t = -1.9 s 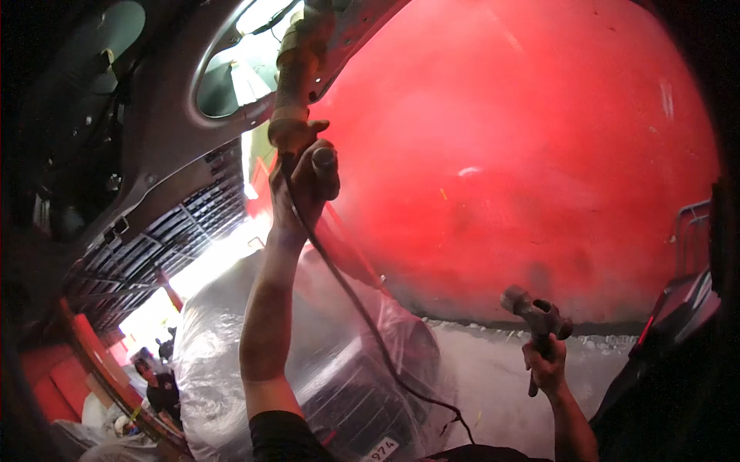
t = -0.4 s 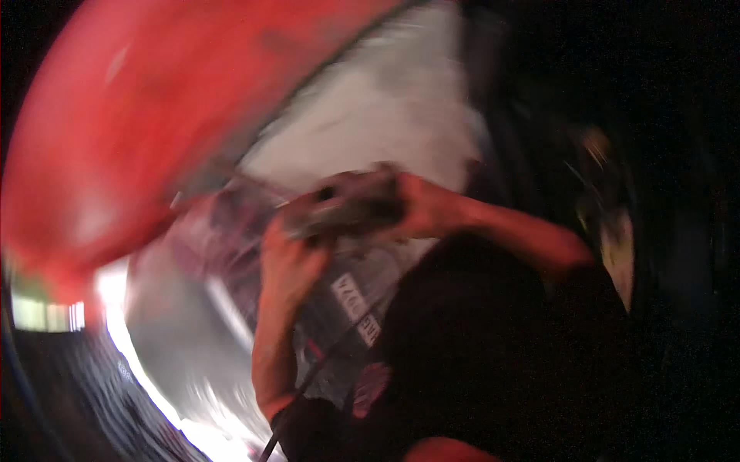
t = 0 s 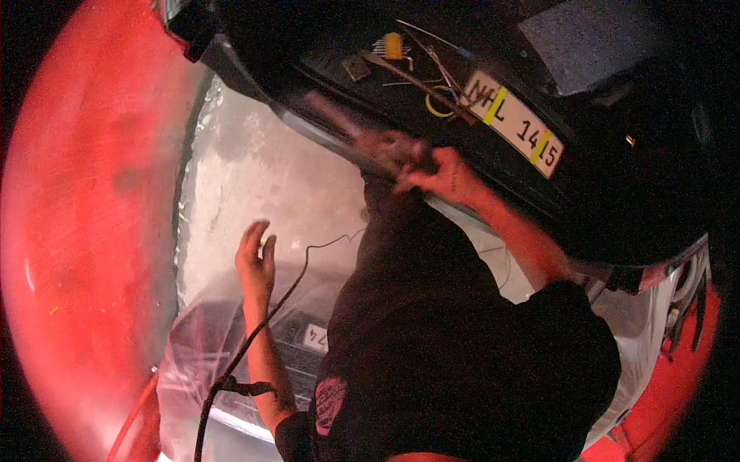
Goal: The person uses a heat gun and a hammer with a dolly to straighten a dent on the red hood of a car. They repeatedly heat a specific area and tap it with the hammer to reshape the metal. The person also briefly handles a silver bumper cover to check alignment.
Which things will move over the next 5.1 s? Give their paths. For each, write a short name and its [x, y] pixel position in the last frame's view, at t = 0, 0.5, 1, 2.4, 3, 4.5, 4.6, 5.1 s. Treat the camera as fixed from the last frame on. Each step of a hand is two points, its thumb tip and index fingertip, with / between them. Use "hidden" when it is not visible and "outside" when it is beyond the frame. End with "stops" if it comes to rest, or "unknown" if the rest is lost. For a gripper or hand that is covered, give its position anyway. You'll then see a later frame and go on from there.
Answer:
ball-peen hammer: [391, 150] [486, 96] [442, 86] [180, 289] [98, 314] [104, 454] hidden hidden
long curved steel chisel: [422, 87] [422, 87] [422, 87] [153, 346] hidden hidden hidden hidden
straight metal punch rod: [345, 120] [462, 80] [474, 80] hidden hidden hidden hidden hidden
left hand: [270, 238]/[267, 223] [339, 292]/[340, 282] [535, 364]/[567, 311] [164, 355]/[165, 340] outside unknown
right hand: [409, 184]/[407, 160] [492, 114]/[498, 106] [451, 105]/[456, 92] [185, 316]/[175, 306] [106, 328]/[101, 329] outside unknown

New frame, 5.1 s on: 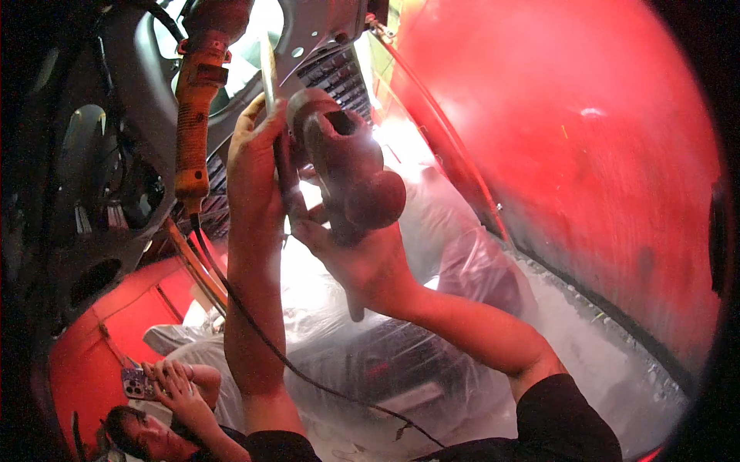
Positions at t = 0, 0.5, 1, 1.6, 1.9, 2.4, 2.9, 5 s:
ball-peen hammer: [345, 179] [349, 123] [438, 202] [417, 245] [398, 268] [359, 289] [367, 274] [392, 306]
long curved steel chisel: [280, 133] [278, 119] [253, 115] [266, 118] [269, 119] [270, 118] [278, 113] [267, 110]
left hand: [275, 103]/[282, 98] [309, 105]/[295, 98] [272, 97]/[270, 104] [292, 100]/[285, 106] [294, 99]/[285, 103] [294, 97]/[288, 102] [301, 88]/[289, 96] [293, 89]/[285, 94]
right hand: [298, 230]/[312, 193] [298, 186]/[303, 153] [415, 243]/[415, 225] [413, 267]/[405, 255] [403, 283]/[416, 264] [386, 286]/[396, 256] [393, 273]/[407, 244] [408, 296]/[425, 276]

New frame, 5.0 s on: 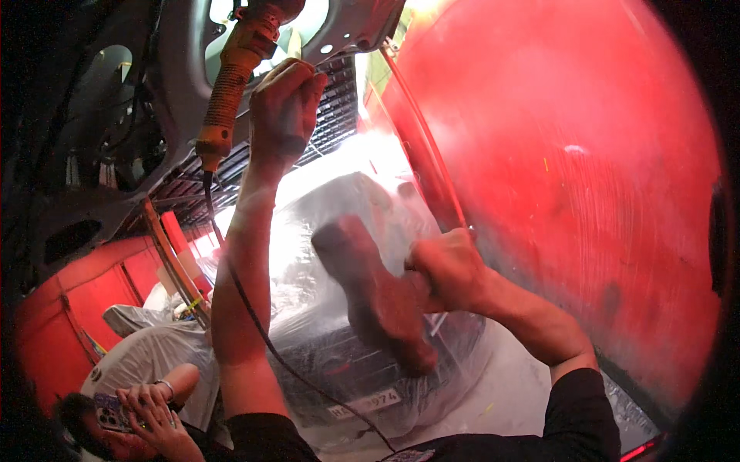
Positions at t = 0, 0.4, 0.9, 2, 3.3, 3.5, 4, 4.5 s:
ball-peen hammer: [384, 296] [401, 234] [370, 282] [372, 292] [366, 293] [363, 297] [352, 243] [348, 299]
long curved steel chisel: [293, 95] [294, 102] [280, 97] [291, 109] [288, 107] [291, 105] [279, 113] [284, 108]
left hand: [322, 81]/[313, 84] [316, 84]/[307, 92] [309, 82]/[302, 91] [318, 97]/[308, 100] [316, 94]/[305, 101] [321, 92]/[308, 99] [314, 97]/[300, 101] [312, 95]/[303, 103]
right hand: [399, 288]/[418, 270] [392, 239]/[423, 223] [383, 294]/[406, 263] [391, 294]/[416, 270] [382, 281]/[410, 270] [382, 283]/[409, 272] [371, 253]/[399, 233] [369, 300]/[397, 275]

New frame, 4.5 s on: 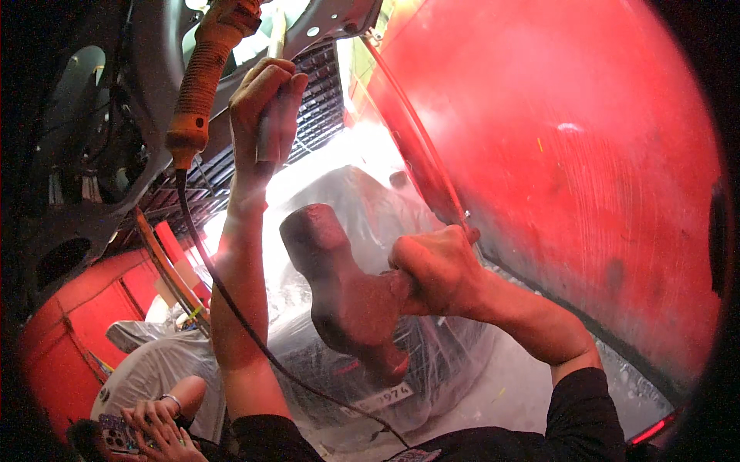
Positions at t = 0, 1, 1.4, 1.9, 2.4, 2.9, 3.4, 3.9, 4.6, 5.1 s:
ball-peen hammer: [358, 298] [346, 322] [350, 336] [333, 237] [341, 330] [344, 250] [354, 312] [376, 338] [459, 270] [471, 263]
long curved steel chisel: [272, 95] [267, 99] [274, 95] [264, 106] [268, 99] [271, 93] [276, 93] [283, 82] [304, 81] [314, 69]
left hand: [302, 78]/[292, 88] [298, 85]/[286, 96] [303, 78]/[290, 88] [296, 86]/[284, 94] [301, 82]/[287, 92] [305, 83]/[294, 90] [308, 73]/[295, 84] [311, 65]/[302, 73] [329, 60]/[313, 71] [332, 46]/[323, 52]
right hand: [381, 297]/[411, 267] [374, 311]/[400, 280] [385, 317]/[407, 294] [359, 261]/[392, 232] [367, 318]/[391, 292] [363, 259]/[384, 232] [378, 307]/[407, 275] [398, 305]/[421, 282] [429, 288]/[440, 265] [424, 275]/[441, 259]

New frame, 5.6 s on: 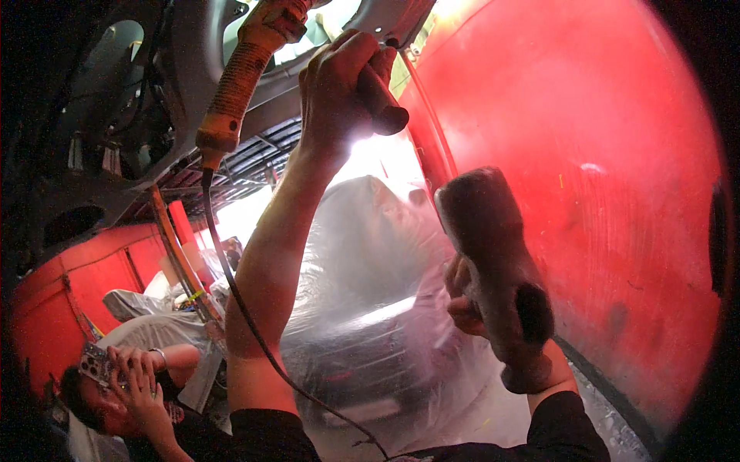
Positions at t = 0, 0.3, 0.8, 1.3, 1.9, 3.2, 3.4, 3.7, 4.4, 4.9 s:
ball-peen hammer: [502, 283] [478, 241] [482, 271] [485, 287] [493, 307] [433, 299] [424, 305] [413, 326] [420, 292] [444, 307]
long curved steel chisel: [362, 72] [360, 72] [326, 85] [325, 72] [338, 69] [306, 84] [302, 81] [313, 76] [316, 90] [323, 84]
left hand: [385, 54]/[365, 67] [393, 58]/[365, 70] [352, 65]/[334, 76] [352, 52]/[340, 64] [364, 52]/[347, 63] [333, 67]/[321, 76] [334, 64]/[319, 73] [338, 64]/[324, 71] [347, 76]/[333, 81] [350, 72]/[336, 77]
right hand: [448, 300]/[454, 287] [431, 262]/[437, 235] [434, 286]/[445, 267] [436, 304]/[446, 301] [437, 325]/[440, 305] [394, 321]/[415, 304] [386, 326]/[417, 303] [377, 307]/[409, 279] [400, 304]/[410, 288] [401, 322]/[430, 300]

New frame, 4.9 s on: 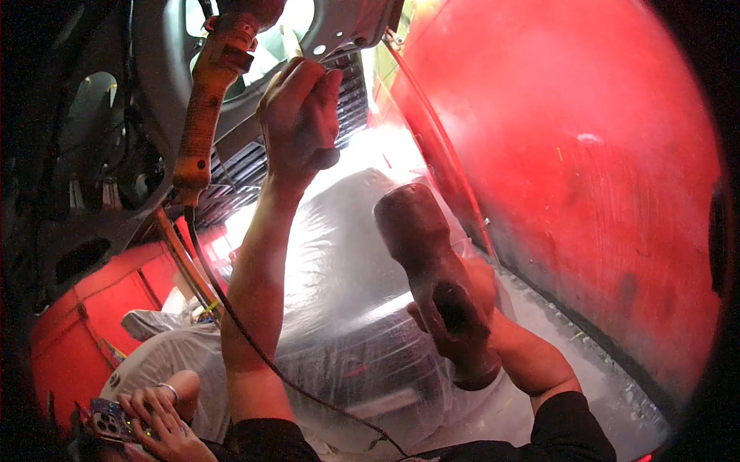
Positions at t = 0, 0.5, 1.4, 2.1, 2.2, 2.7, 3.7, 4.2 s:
ball-peen hammer: [442, 289] [499, 338] [450, 262] [467, 339] [435, 300] [449, 259] [433, 263] [434, 245]
long curved steel chisel: [308, 95] [309, 95] [311, 108] [310, 102] [313, 100] [313, 114] [317, 107] [312, 106]
right hand: [402, 305]/[429, 283] [417, 308]/[427, 289] [417, 278]/[427, 264] [411, 309]/[418, 289] [394, 270]/[399, 245] [418, 275]/[426, 271] [398, 277]/[419, 261] [408, 250]/[410, 239]

